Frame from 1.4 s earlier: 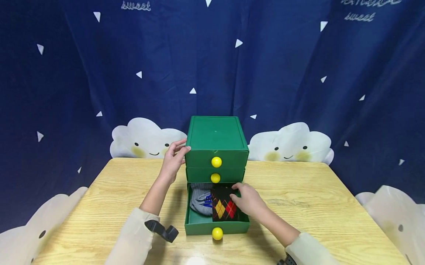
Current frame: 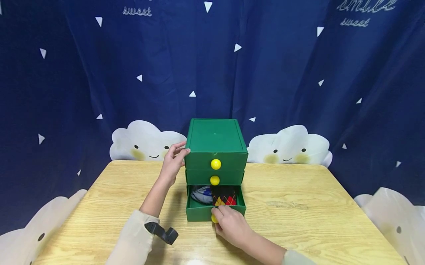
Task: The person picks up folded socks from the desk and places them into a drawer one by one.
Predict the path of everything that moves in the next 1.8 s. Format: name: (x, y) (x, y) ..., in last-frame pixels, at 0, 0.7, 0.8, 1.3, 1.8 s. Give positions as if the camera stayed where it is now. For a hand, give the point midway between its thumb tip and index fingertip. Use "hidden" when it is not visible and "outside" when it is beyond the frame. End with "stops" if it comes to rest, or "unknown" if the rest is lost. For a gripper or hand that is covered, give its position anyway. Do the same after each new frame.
green drawer with yellow knob: (214, 211) (212, 195) stops
left hand: (189, 146) (189, 146) (189, 146) (189, 146) (178, 148)
right hand: (217, 217) (216, 200) (216, 198) (216, 197) (268, 169)

